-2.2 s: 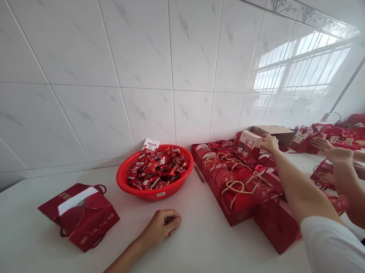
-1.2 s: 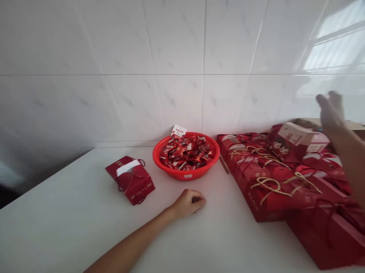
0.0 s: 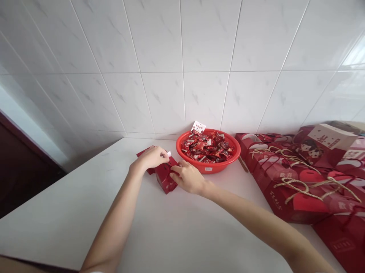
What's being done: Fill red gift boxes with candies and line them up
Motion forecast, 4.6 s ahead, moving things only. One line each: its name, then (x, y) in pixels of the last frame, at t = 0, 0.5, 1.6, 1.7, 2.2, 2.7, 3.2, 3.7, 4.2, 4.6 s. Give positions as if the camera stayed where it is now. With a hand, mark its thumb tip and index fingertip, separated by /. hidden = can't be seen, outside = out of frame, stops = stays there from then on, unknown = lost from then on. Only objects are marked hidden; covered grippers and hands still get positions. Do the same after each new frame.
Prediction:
small red gift box with cord handles: (168, 174) (197, 198) (201, 199) (201, 199) (201, 197) (212, 190) stops
handful of red wrapped candies: hidden hidden hidden hidden hidden hidden hidden (221, 139) (240, 138) (240, 141)
left hand: (167, 161)/(165, 166) (194, 183)/(192, 181) (186, 210)/(201, 175) (185, 213)/(204, 175) unknown
right hand: (170, 174)/(171, 174) (210, 187)/(210, 183) (220, 215)/(224, 211) (219, 220)/(224, 208) (212, 211)/(211, 187) (232, 168)/(230, 164) (227, 137)/(226, 140) (228, 134)/(224, 140) (235, 139)/(240, 135) (237, 138)/(242, 136)

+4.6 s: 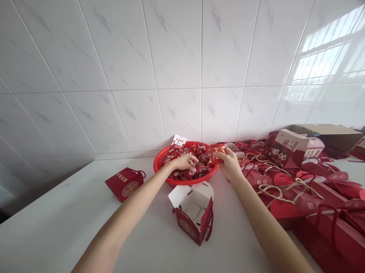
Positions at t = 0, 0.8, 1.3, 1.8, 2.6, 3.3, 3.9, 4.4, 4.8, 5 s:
left hand: (193, 172)/(198, 164) (205, 145)/(206, 145) (191, 167)/(195, 168) (203, 171)/(209, 173) (209, 167)/(208, 166) (200, 151)/(203, 147) (188, 165)/(194, 170) (192, 179)/(199, 183) (194, 179)/(196, 184) (195, 178)/(196, 182)
right hand: (213, 152)/(218, 149) (212, 148)/(212, 147) (218, 145)/(219, 144) (219, 144)/(219, 145) (220, 144)/(220, 145) (217, 146)/(217, 148) (216, 148)/(219, 148) (217, 150)/(219, 149) stops

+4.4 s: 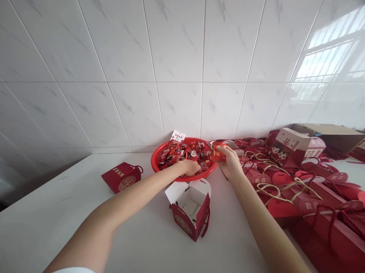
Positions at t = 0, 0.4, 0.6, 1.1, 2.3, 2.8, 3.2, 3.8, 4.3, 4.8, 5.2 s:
small red gift box with cord handles: (190, 210) (190, 210) (190, 210) (190, 210) (190, 210) (190, 210) (190, 210) (189, 217) (187, 216) (200, 241) (202, 236)
handful of red wrapped candies: (217, 152) (217, 153) (216, 153) (217, 153) (200, 163) (193, 181) (200, 175) (188, 207) (187, 216) (187, 216) hidden
left hand: (190, 176)/(196, 180) (191, 177)/(193, 181) (193, 176)/(194, 180) (195, 165)/(194, 165) (184, 193)/(178, 192) (175, 198)/(165, 197) (184, 203)/(171, 200) (173, 215)/(175, 202) (172, 205)/(177, 188) (183, 240)/(198, 216) (197, 237)/(205, 224)
right hand: (216, 147)/(218, 147) (215, 148)/(218, 147) (214, 148)/(216, 147) (215, 148)/(217, 147) (193, 172)/(194, 159) (187, 188)/(193, 188) (190, 172)/(194, 173) (182, 193)/(180, 190) (198, 190)/(203, 186) (221, 234)/(202, 204) (211, 213)/(201, 196)

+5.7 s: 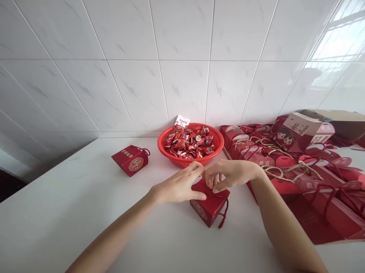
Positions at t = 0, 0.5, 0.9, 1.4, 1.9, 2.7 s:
small red gift box with cord handles: (209, 200) (210, 201) (202, 190) (202, 188) (205, 185) (228, 172)
left hand: (206, 198)/(207, 183) (208, 202)/(212, 192) (205, 188)/(199, 181) (204, 186)/(197, 180) (199, 152)/(199, 146) (231, 157)/(229, 147)
right hand: (214, 193)/(211, 190) (220, 180)/(219, 180) (219, 180)/(220, 180) (216, 177)/(218, 177) (208, 152)/(215, 158) (227, 138)/(233, 143)

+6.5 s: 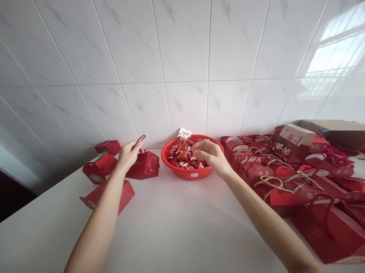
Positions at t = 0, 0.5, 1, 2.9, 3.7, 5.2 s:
small red gift box with cord handles: (143, 165) (181, 181) (189, 183) (190, 207) (193, 199) (193, 199)
left hand: (142, 142)/(142, 151) (165, 159)/(168, 170) (181, 177)/(185, 181) (173, 220)/(191, 179) (178, 199)/(186, 180) (202, 144)/(203, 142)
right hand: (193, 152)/(195, 149) (191, 156)/(187, 158) (196, 195)/(190, 168) (209, 211)/(196, 180) (197, 147)/(198, 146) (205, 138)/(209, 143)

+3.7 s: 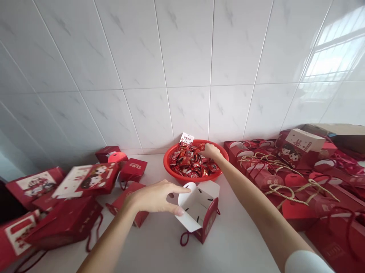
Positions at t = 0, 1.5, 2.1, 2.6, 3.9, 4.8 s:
handful of red wrapped candies: hidden (213, 147) (218, 150) (219, 152) (215, 148) (219, 164)
left hand: (184, 213)/(191, 190) (207, 151)/(208, 148) (201, 145)/(201, 144) (200, 147)/(198, 147) (211, 145)/(207, 148) (199, 182)/(204, 175)
right hand: (201, 154)/(202, 151) (210, 145)/(214, 150) (217, 141)/(219, 144) (219, 144)/(222, 146) (217, 141)/(218, 143) (219, 161)/(215, 156)

